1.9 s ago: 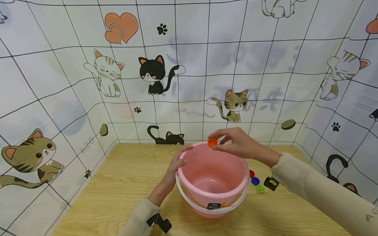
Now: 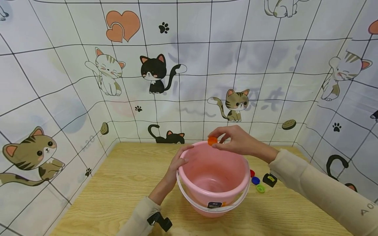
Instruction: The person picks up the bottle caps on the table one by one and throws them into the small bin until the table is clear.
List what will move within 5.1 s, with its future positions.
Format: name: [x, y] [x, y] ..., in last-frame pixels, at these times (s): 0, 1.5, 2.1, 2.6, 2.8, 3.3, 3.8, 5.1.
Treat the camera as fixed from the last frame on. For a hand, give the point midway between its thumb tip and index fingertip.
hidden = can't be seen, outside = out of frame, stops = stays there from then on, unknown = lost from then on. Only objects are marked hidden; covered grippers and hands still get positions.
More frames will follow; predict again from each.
orange bottle cap: [213, 141] [218, 182] stops
right hand: [213, 143] [226, 147] [249, 150] [253, 158] [255, 160] [253, 166] [252, 170] [250, 174]

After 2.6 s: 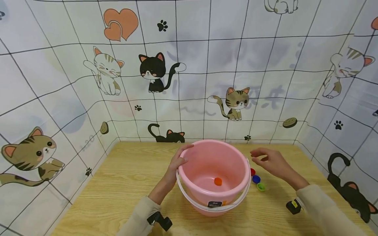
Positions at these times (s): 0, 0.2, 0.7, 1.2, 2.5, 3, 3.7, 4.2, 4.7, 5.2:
right hand: [254, 157] [255, 159] [254, 165] [253, 169] [250, 173] stops

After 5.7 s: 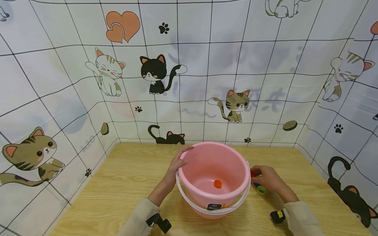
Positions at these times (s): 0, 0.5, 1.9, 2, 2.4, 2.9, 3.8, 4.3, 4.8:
red bottle cap: [253, 174] [253, 173] [254, 169] [254, 168] [255, 167] [257, 165] [260, 161] stops
right hand: [251, 176] [251, 175] [254, 171] [254, 170] [255, 169] [257, 167] [260, 162] stops

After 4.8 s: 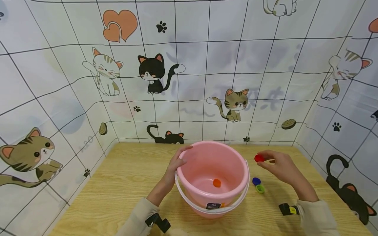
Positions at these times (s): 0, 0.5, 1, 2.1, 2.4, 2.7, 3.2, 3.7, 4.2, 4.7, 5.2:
red bottle cap: [259, 158] [260, 158] [260, 158] [257, 158] [256, 158] [255, 159] [257, 159] [254, 157] [251, 156] [249, 154] [247, 154]
right hand: [260, 160] [260, 159] [261, 159] [259, 159] [257, 160] [256, 160] [258, 161] [255, 159] [252, 158] [250, 154] [248, 156]

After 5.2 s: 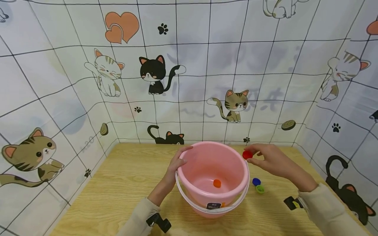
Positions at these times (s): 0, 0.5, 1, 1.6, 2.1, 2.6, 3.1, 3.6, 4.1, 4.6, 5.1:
red bottle cap: [247, 155] [248, 152] [244, 149] [233, 147] [222, 150] [214, 147] [212, 146] [213, 143] [213, 141] [215, 138] hidden
right hand: [248, 156] [249, 154] [244, 151] [233, 151] [221, 153] [215, 151] [212, 149] [214, 147] [214, 143] [216, 140] [219, 139]

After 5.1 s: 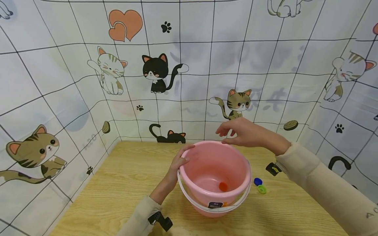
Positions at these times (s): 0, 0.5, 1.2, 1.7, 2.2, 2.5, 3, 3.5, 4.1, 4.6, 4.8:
right hand: [222, 139] [234, 143] [250, 148] [252, 153] [254, 159] [255, 163] [257, 170] [260, 176] [259, 178] stops

